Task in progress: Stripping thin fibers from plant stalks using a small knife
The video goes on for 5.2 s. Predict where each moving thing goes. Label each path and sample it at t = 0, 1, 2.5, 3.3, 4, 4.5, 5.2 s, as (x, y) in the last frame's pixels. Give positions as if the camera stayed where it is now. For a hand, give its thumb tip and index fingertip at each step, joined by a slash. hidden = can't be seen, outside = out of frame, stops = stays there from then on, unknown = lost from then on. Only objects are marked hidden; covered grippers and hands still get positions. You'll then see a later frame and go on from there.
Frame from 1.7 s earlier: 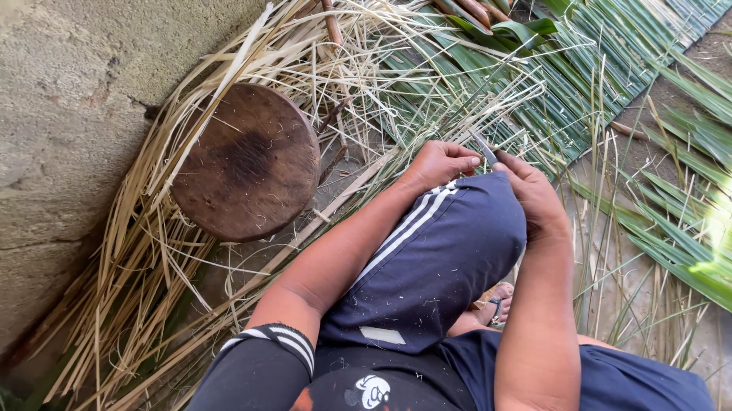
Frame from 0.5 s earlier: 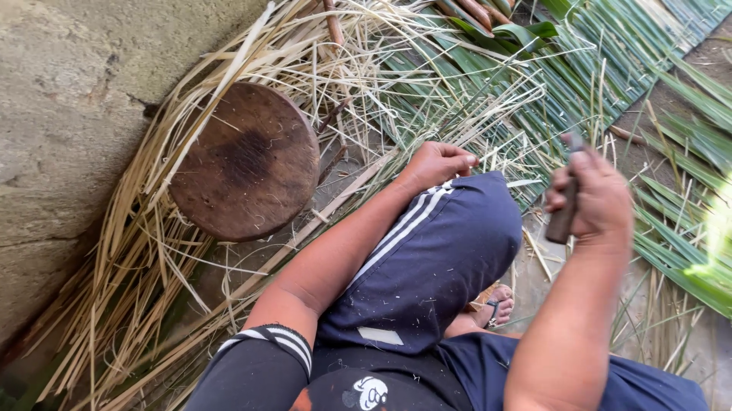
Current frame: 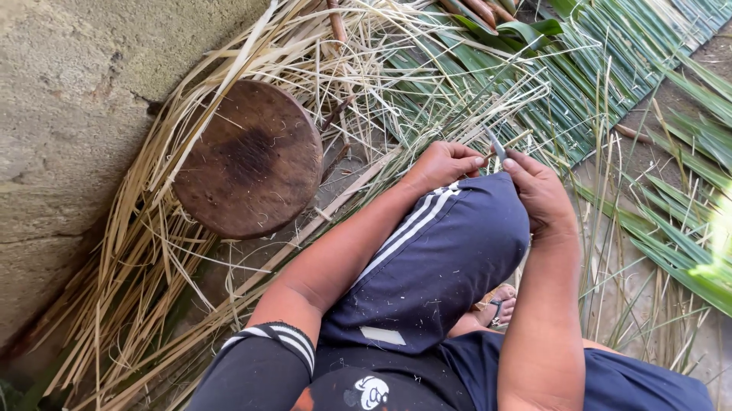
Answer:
small knife with wooden handle: (502, 156) (489, 161) (490, 158) (521, 171) (487, 159) (524, 171) (488, 160)
right hand: (507, 162)/(508, 149) (493, 164)/(488, 150) (495, 165)/(492, 148) (529, 155)/(529, 145) (493, 164)/(487, 140) (524, 154)/(520, 142) (498, 170)/(492, 164)

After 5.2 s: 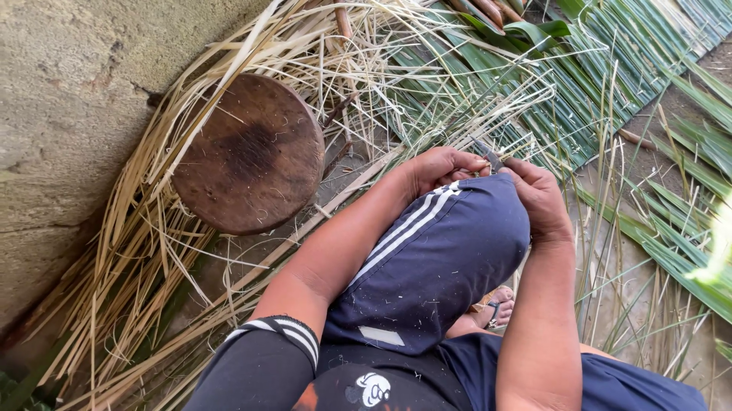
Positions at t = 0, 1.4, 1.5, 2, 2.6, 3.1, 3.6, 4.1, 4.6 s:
small knife with wooden handle: (494, 161) (517, 171) (531, 178) (584, 184) (623, 198) (626, 195) (576, 177) (594, 194) (575, 198)
thin plant stalk strip: (488, 166) (494, 159) (496, 160) (491, 155) (519, 137) (551, 126) (549, 129) (556, 158) (537, 148)
left hand: (480, 162)/(483, 170) (487, 163)/(491, 164) (487, 165)/(491, 164) (481, 166)/(486, 167) (517, 129)/(528, 135) (548, 120)/(552, 124) (548, 135)/(545, 135) (540, 162)/(544, 156) (528, 148)/(537, 150)
right hand: (505, 172)/(498, 165) (523, 161)/(521, 151) (533, 157)/(529, 146) (584, 157)/(585, 137) (621, 217)/(615, 195) (620, 146)/(617, 121) (566, 138)/(554, 111) (610, 157)/(609, 133) (566, 166)/(564, 126)

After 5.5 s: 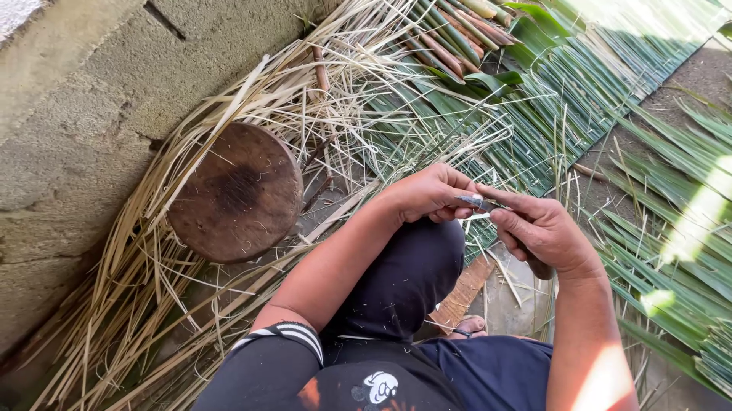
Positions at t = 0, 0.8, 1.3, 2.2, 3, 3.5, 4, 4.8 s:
small knife with wooden handle: (507, 226) (492, 222) (485, 220) (484, 224) (485, 218) (501, 220) (488, 217) (509, 214)
thin plant stalk strip: (476, 194) (479, 178) (481, 178) (482, 178) (483, 176) (485, 170) (480, 171) (450, 178)
left hand: (478, 201)/(472, 206) (479, 183)/(481, 182) (480, 182)/(482, 179) (480, 183)/(483, 176) (479, 183)/(483, 177) (476, 174)/(483, 177) (476, 174)/(482, 181) (429, 189)/(431, 185)
right hand: (498, 215)/(485, 189) (492, 190)/(487, 167) (492, 185)/(486, 165) (491, 191)/(489, 169) (495, 184)/(487, 172) (504, 183)/(504, 159) (491, 183)/(487, 165) (497, 192)/(503, 178)

